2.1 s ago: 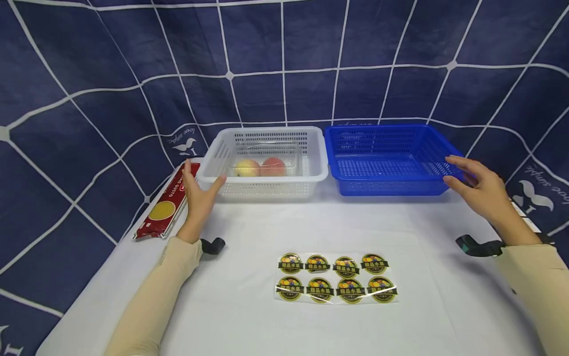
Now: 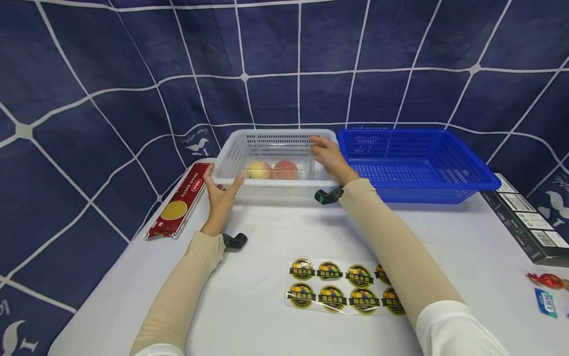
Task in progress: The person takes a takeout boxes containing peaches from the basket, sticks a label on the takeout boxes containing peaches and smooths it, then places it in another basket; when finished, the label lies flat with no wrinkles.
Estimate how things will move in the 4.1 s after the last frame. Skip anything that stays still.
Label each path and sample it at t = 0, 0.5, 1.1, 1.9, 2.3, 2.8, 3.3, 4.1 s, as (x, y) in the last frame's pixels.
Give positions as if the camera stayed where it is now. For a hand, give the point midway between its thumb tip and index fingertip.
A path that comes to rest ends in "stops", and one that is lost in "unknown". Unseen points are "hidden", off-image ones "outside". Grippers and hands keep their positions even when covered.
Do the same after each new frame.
clear plastic takeout box with two peaches: (276, 162) (276, 163) (278, 163) (295, 157) (308, 146) (325, 158) (341, 196) (348, 228)
right hand: (307, 143) (296, 154) (293, 153) (308, 137) (331, 124) (364, 143) (385, 182) (384, 216)

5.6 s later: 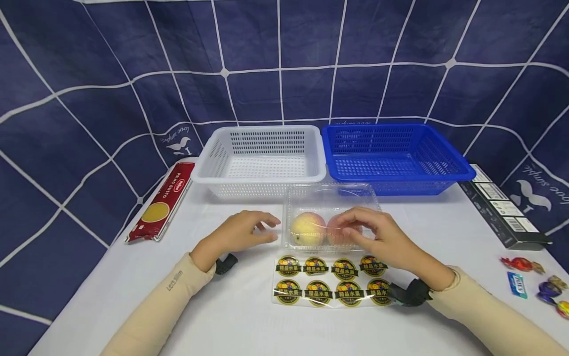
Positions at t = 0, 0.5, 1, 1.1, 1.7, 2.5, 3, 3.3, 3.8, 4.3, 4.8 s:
round black and gold fruit label: (288, 266) (288, 266) (288, 266) (288, 266) (290, 269) (323, 234) (342, 188) (336, 195) (329, 203) stops
left hand: (274, 232) (280, 268) (283, 276) (285, 275) (282, 264) (275, 228) (284, 199) (290, 203) stops
right hand: (338, 232) (295, 287) (292, 271) (291, 269) (292, 275) (322, 242) (343, 182) (331, 190) (326, 197) (326, 201) (326, 209)

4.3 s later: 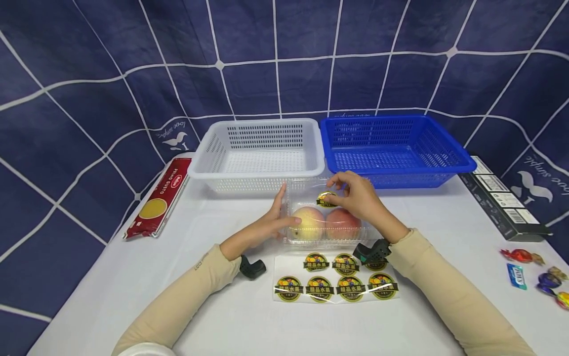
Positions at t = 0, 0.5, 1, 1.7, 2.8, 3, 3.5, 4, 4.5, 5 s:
clear plastic takeout box with two peaches: (333, 213) (333, 213) (333, 213) (334, 214) (335, 216) (336, 215) (331, 195) (343, 155) (373, 133) (394, 131)
round black and gold fruit label: (326, 200) (327, 201) (328, 200) (330, 202) (331, 204) (331, 202) (324, 180) (335, 139) (366, 115) (387, 117)
left hand: (288, 201) (288, 202) (288, 202) (287, 203) (287, 203) (285, 203) (272, 183) (284, 146) (321, 124) (348, 124)
right hand: (325, 196) (324, 204) (381, 160) (473, 162) (465, 156) stops

